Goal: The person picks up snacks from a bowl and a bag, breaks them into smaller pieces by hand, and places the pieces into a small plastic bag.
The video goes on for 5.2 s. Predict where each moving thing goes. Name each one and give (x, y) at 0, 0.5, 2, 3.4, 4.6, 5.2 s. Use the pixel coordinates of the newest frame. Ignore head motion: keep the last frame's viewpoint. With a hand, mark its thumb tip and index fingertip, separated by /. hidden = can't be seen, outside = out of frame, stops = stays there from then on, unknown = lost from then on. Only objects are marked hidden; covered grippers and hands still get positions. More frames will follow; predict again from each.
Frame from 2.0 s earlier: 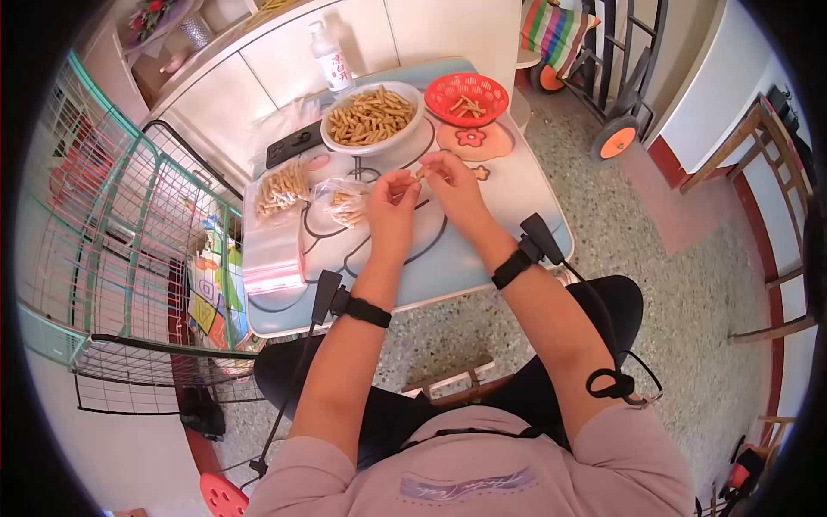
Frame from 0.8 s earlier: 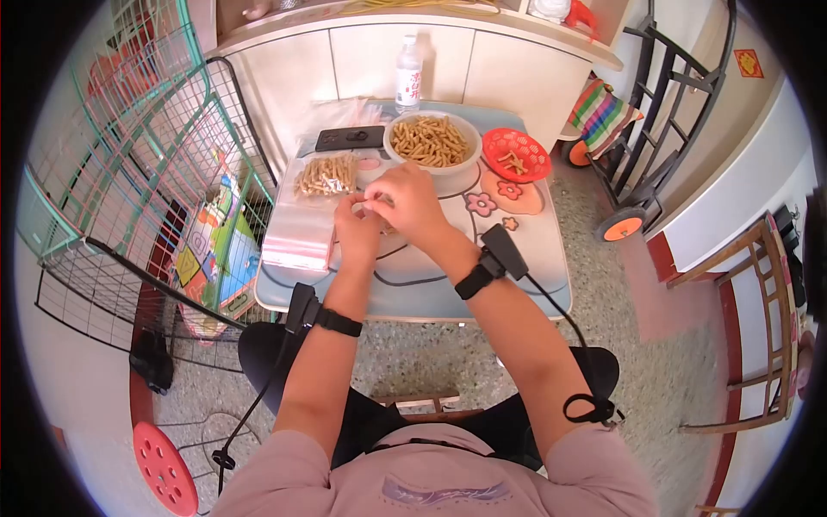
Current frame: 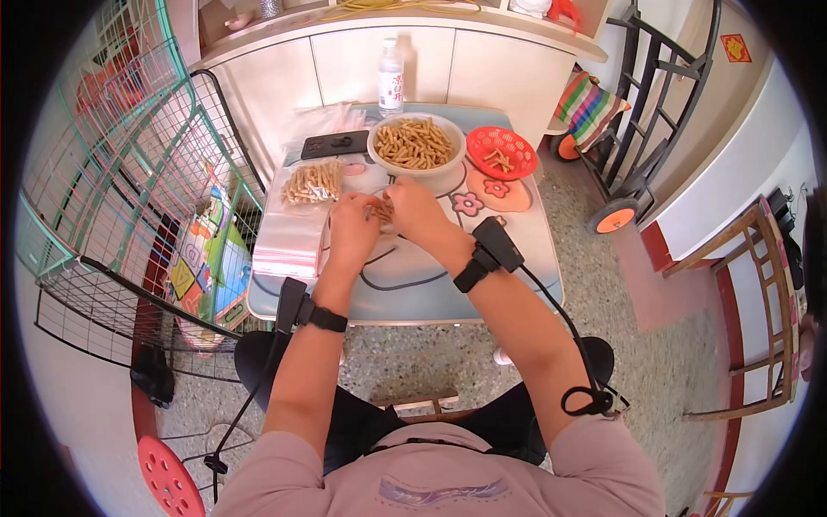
golden snack stick: hidden hidden (437, 226) (439, 219) (445, 219) (414, 212)
left hand: (366, 215)/(376, 196) (381, 216)/(380, 203) (436, 230)/(432, 222) (432, 229)/(429, 222) (434, 229)/(432, 223) (404, 222)/(402, 215)
right hand: (390, 206)/(387, 203) (425, 179)/(423, 177) (432, 229)/(425, 219) (446, 222)/(446, 215) (447, 223)/(443, 211) (448, 215)/(438, 207)

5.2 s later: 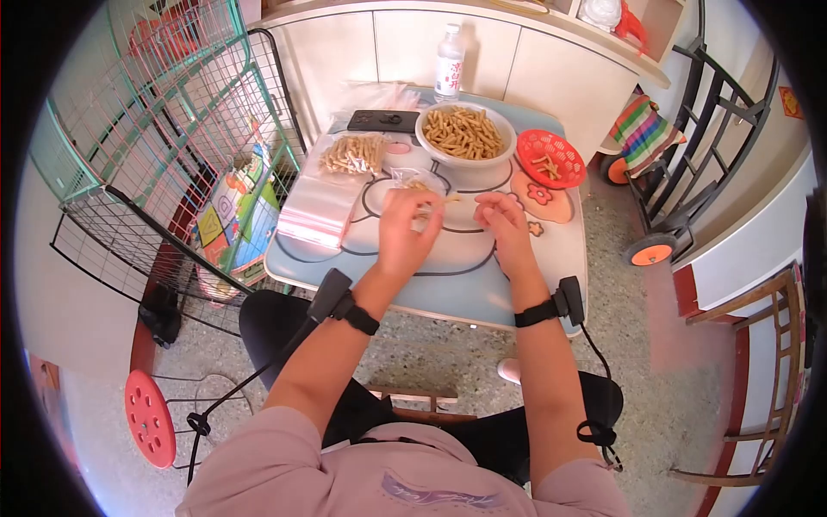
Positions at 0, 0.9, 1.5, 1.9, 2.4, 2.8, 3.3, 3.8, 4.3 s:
golden snack stick: hidden hidden hidden hidden hidden hidden hidden (475, 173) (468, 231)
left hand: (438, 207)/(436, 200) (400, 197)/(404, 179) (402, 194)/(404, 180) (446, 242)/(451, 238) (444, 235)/(445, 231) (443, 236)/(444, 232) (445, 236)/(444, 233) (444, 223)/(445, 197) (465, 238)/(466, 229)
right hand: (485, 210)/(477, 200) (477, 214)/(471, 209) (474, 215)/(470, 208) (473, 208)/(468, 207) (487, 147)/(486, 147) (473, 145)/(483, 144) (469, 140)/(475, 141) (467, 175)/(472, 174) (471, 234)/(478, 227)

